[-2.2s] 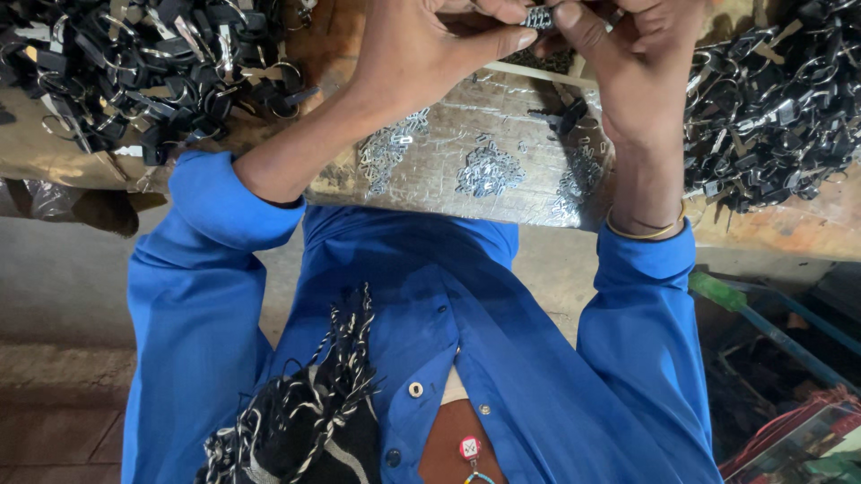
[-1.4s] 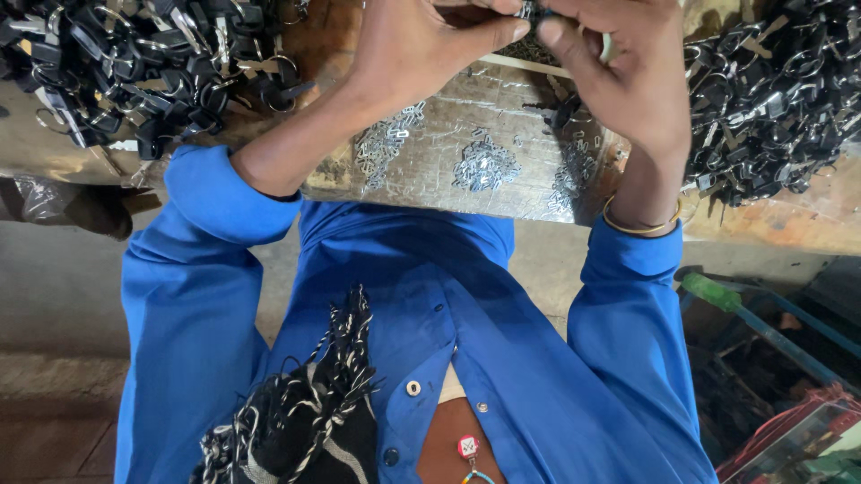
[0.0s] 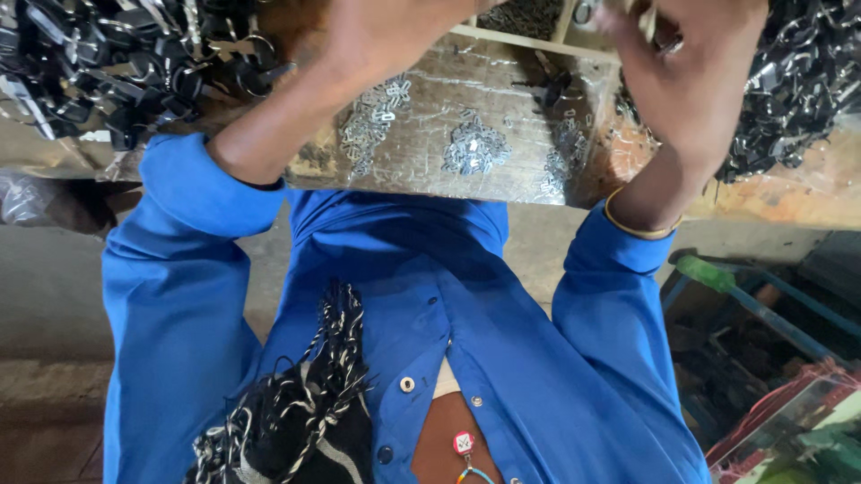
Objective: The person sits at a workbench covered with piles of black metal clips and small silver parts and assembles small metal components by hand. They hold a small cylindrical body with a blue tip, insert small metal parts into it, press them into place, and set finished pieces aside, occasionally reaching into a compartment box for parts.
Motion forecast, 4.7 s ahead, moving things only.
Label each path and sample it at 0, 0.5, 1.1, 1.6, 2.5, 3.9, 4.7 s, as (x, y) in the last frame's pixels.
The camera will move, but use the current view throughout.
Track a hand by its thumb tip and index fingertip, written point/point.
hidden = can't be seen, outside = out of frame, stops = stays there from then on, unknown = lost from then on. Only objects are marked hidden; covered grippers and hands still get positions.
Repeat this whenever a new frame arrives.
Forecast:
small metal lock cylinder with blue tip: hidden hidden (404, 212) (422, 201) (380, 184) (441, 208) (428, 200)
right hand: (610, 25)/(611, 10) (548, 165)/(566, 155) (501, 225)/(548, 198) (478, 221)/(482, 222) (419, 177)/(408, 147) (521, 169)/(533, 152) (500, 210)/(510, 199)

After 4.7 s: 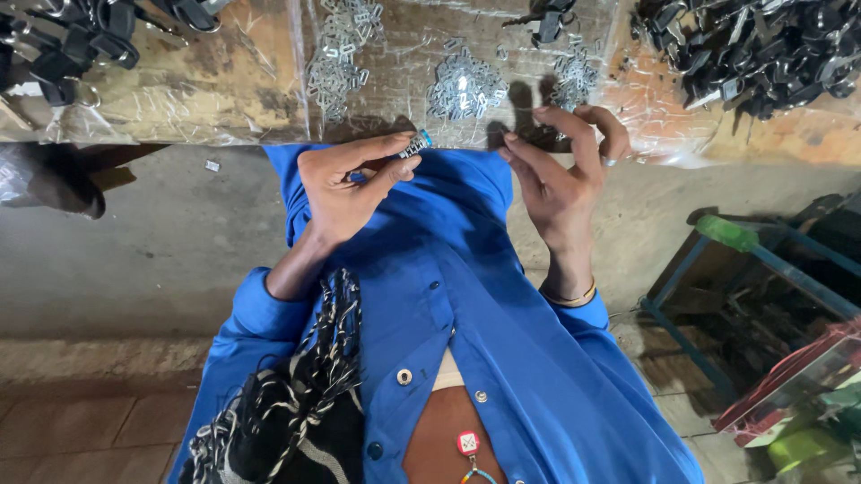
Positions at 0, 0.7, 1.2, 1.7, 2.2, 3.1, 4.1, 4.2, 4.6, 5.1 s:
small metal lock cylinder with blue tip: (414, 144) (415, 140) (412, 145) (401, 137) (400, 138) (431, 145) stops
left hand: (406, 162)/(401, 140) (411, 159)/(404, 135) (406, 161)/(400, 139) (394, 157)/(387, 135) (395, 157)/(388, 134) (415, 166)/(417, 145) (421, 165)/(412, 141) (421, 165)/(413, 141) (422, 165)/(414, 142) (419, 165)/(418, 151)
right hand: (501, 154)/(511, 138) (443, 159)/(447, 151) (427, 155)/(430, 137) (437, 151)/(451, 129) (452, 152)/(464, 133) (435, 164)/(451, 153) (499, 157)/(508, 144) (501, 155)/(508, 151) (465, 165)/(471, 157) (438, 167)/(456, 160)

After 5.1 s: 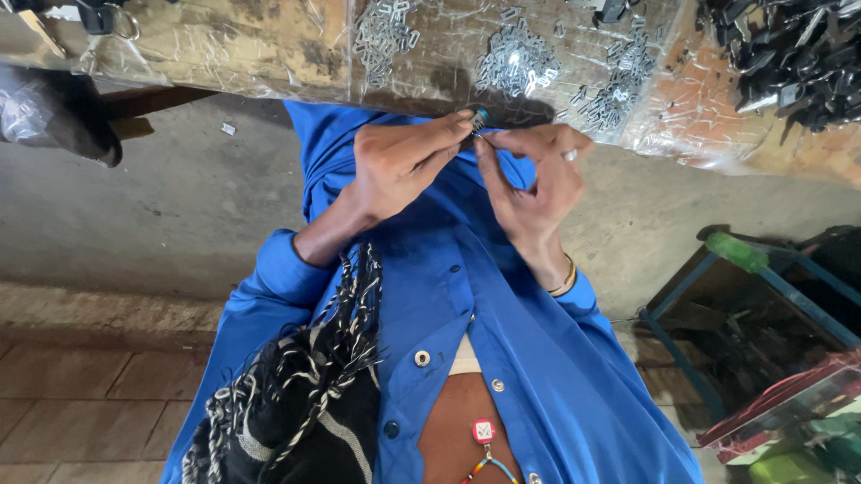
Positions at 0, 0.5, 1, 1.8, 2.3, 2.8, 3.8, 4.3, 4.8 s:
small metal lock cylinder with blue tip: (476, 122) (494, 147) (473, 132) (475, 127) (485, 146) (454, 129) (455, 148) (469, 151) (474, 133)
black-headed keys on a ring: (612, 9) (612, 9) (612, 9) (612, 9) (612, 9) (663, 70) (496, 161) (509, 159) (523, 146)
left hand: (459, 140)/(461, 126) (472, 162)/(478, 150) (456, 150)/(461, 129) (454, 147)/(460, 134) (464, 161)/(472, 147) (449, 142)/(457, 107) (447, 156)/(460, 111) (460, 154)/(473, 110) (463, 142)/(483, 74)
right hand: (480, 145)/(502, 138) (492, 166)/(507, 163) (544, 140)/(552, 137) (483, 146)/(513, 116) (470, 165)/(494, 141) (635, 68)/(671, 57) (473, 155)/(491, 150) (485, 152)/(503, 143) (499, 140)/(520, 132)

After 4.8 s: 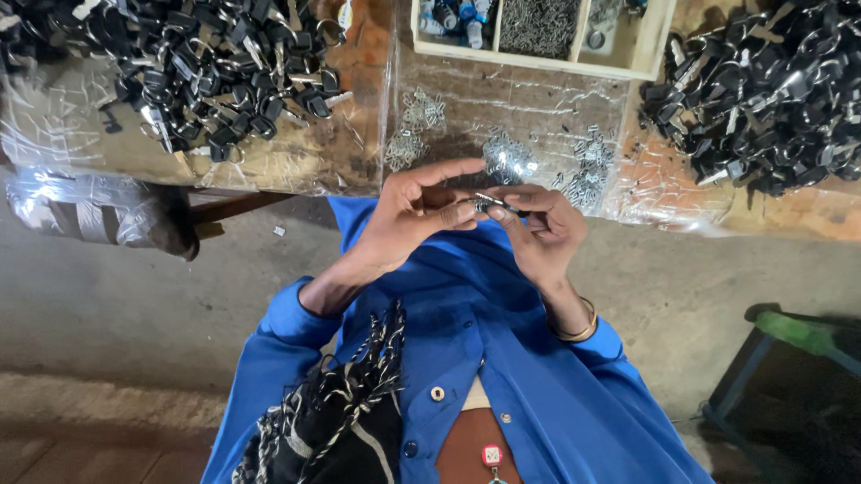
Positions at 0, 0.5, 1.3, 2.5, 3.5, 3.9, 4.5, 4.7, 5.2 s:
small metal lock cylinder with blue tip: (476, 204) (472, 205) (471, 214) (450, 213) (439, 220) (430, 215) (440, 214) (434, 206) (432, 203)
black-headed keys on a ring: (517, 212) (513, 208) (500, 221) (497, 214) (473, 217) (459, 212) (465, 212) (474, 203) (462, 203)
left hand: (468, 211)/(480, 163) (467, 219)/(476, 176) (460, 212)/(457, 196) (440, 216)/(432, 197) (432, 218)/(433, 208) (423, 216)/(422, 208) (435, 220)/(435, 204) (440, 219)/(438, 190) (427, 212)/(422, 193)
right hand: (499, 211)/(514, 203) (496, 207)/(512, 199) (484, 216)/(502, 214) (494, 223)/(502, 207) (471, 227)/(476, 216) (461, 220)/(465, 209) (458, 219)/(464, 205) (459, 208)/(467, 191) (450, 209)/(457, 193)

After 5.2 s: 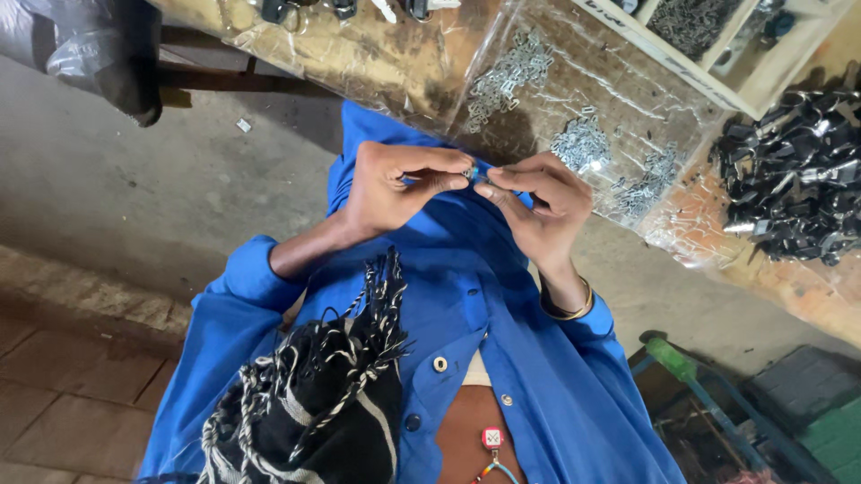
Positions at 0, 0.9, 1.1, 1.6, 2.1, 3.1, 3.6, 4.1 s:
small metal lock cylinder with blue tip: (470, 173) (460, 183) (466, 182) (448, 143) (416, 78) (391, 73) (381, 72) (397, 63)
black-headed keys on a ring: (509, 187) (490, 192) (498, 190) (483, 138) (499, 90) (402, 68) (394, 61) (463, 33)
left hand: (461, 182)/(463, 159) (448, 183)/(459, 174) (449, 182)/(466, 167) (441, 157)/(443, 127) (422, 93)/(414, 69) (408, 73)/(402, 47) (403, 77)/(390, 44) (408, 76)/(393, 54)
right hand: (483, 185)/(501, 172) (476, 194)/(484, 185) (483, 193)/(495, 181) (470, 147)/(472, 125) (493, 101)/(499, 77) (412, 73)/(392, 61) (421, 82)/(382, 60) (459, 41)/(453, 23)

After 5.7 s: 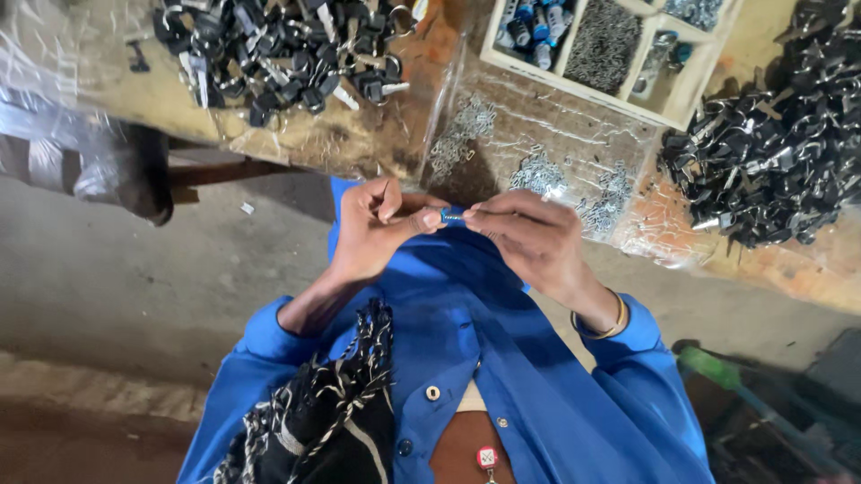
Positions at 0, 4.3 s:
left hand: (431, 215)/(387, 216) (551, 47)/(577, 22)
right hand: (483, 230)/(473, 218) (704, 146)/(719, 177)

